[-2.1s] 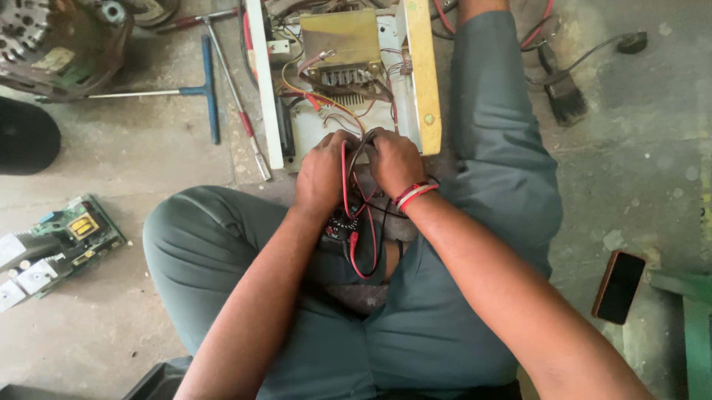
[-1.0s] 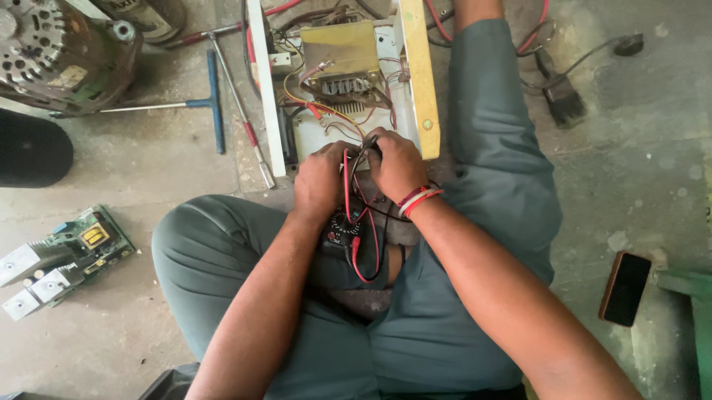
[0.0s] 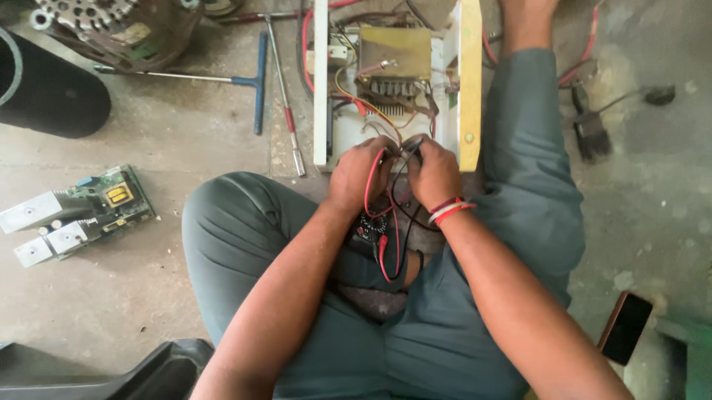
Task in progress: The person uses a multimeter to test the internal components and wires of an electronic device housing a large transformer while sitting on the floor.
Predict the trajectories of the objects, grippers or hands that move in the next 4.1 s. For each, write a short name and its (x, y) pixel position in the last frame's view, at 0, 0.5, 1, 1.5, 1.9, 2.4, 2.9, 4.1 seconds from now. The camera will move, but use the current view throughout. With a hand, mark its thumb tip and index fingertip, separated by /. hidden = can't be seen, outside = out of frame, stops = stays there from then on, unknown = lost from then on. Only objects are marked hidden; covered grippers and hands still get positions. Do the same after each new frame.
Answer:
black digital multimeter: (372, 226) (372, 226) (372, 226) (372, 235) (396, 293) (230, 233) (233, 225) (229, 213)
red test probe with lead: (378, 158) (390, 153) (396, 154) (404, 147) (412, 145) (418, 140) (426, 147) (414, 150)
black test probe with lead: (409, 150) (409, 151) (418, 149) (420, 143) (426, 146) (419, 148) (433, 145) (423, 146)
left hand: (393, 158)/(392, 149) (392, 154)/(391, 146) (401, 154)/(401, 146) (401, 146)/(406, 133) (403, 152)/(404, 139) (397, 155)/(405, 137) (403, 153)/(410, 142) (398, 161)/(399, 146)
right hand: (409, 153)/(408, 145) (412, 154)/(410, 142) (434, 166)/(436, 148) (363, 259)/(364, 227) (381, 357)/(379, 308) (301, 244)/(253, 262) (291, 236)/(237, 211) (413, 157)/(402, 141)

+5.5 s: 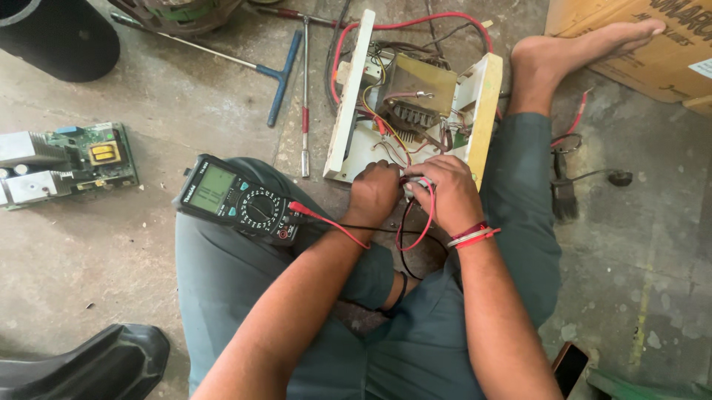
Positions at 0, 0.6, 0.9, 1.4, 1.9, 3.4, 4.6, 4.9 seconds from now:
red test probe with lead: (421, 182) (421, 181) (410, 173) (437, 191) (429, 177) (411, 171) (397, 172) (406, 172)
black test probe with lead: (407, 179) (408, 177) (422, 182) (362, 182) (362, 186) (361, 190) hidden hidden
right hand: (408, 188)/(408, 172) (451, 169)/(452, 153) (418, 175)/(420, 164) (439, 164)/(434, 159) (432, 178)/(432, 170) (418, 168)/(421, 165) (345, 206)/(346, 201) (348, 201)/(344, 198)

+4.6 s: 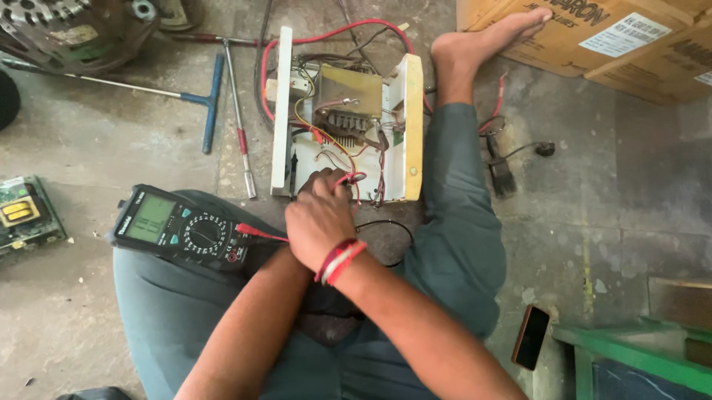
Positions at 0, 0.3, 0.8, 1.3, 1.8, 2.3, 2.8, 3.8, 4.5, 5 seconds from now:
black digital multimeter: (184, 229) (184, 229) (184, 229) (197, 249) (167, 276) stops
red test probe with lead: (345, 179) (353, 178) (365, 180) (357, 198) (358, 190) (360, 183) (361, 187) (361, 178) stops
black test probe with lead: hidden hidden (448, 215) (219, 218) (377, 237) (396, 199) (384, 198) (371, 180) (382, 197) (379, 194)
left hand: (347, 191)/(338, 173) (343, 200)/(350, 176) (355, 188)/(350, 179) (349, 194)/(349, 187) (351, 189)/(345, 181) (354, 192)/(347, 180) (353, 191)/(346, 181) (350, 186)/(346, 182) (350, 188)/(344, 181) (348, 185)/(342, 177)
right hand: (299, 221)/(300, 216) (300, 216)/(296, 214) (428, 226)/(408, 233) (217, 226)/(217, 209) (354, 244)/(356, 230) (390, 200)/(383, 195) (383, 194)/(379, 184) (372, 176)/(369, 167) (378, 201)/(382, 200) (375, 198)/(379, 188)

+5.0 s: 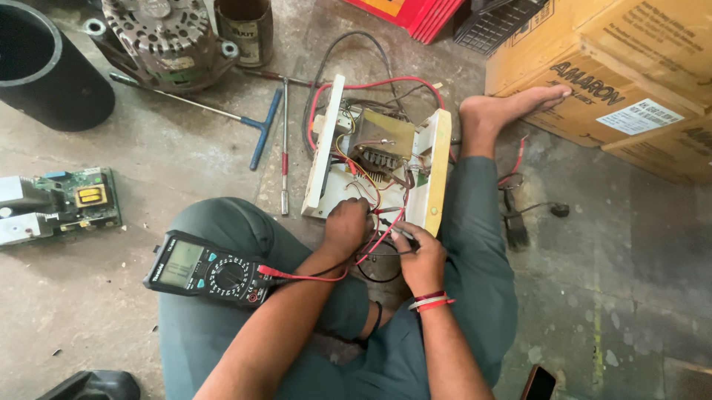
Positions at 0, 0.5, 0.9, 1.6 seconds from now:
right hand: (395, 233)/(399, 224) (392, 228)/(395, 220) (391, 228)/(394, 220) (377, 224)/(380, 217)

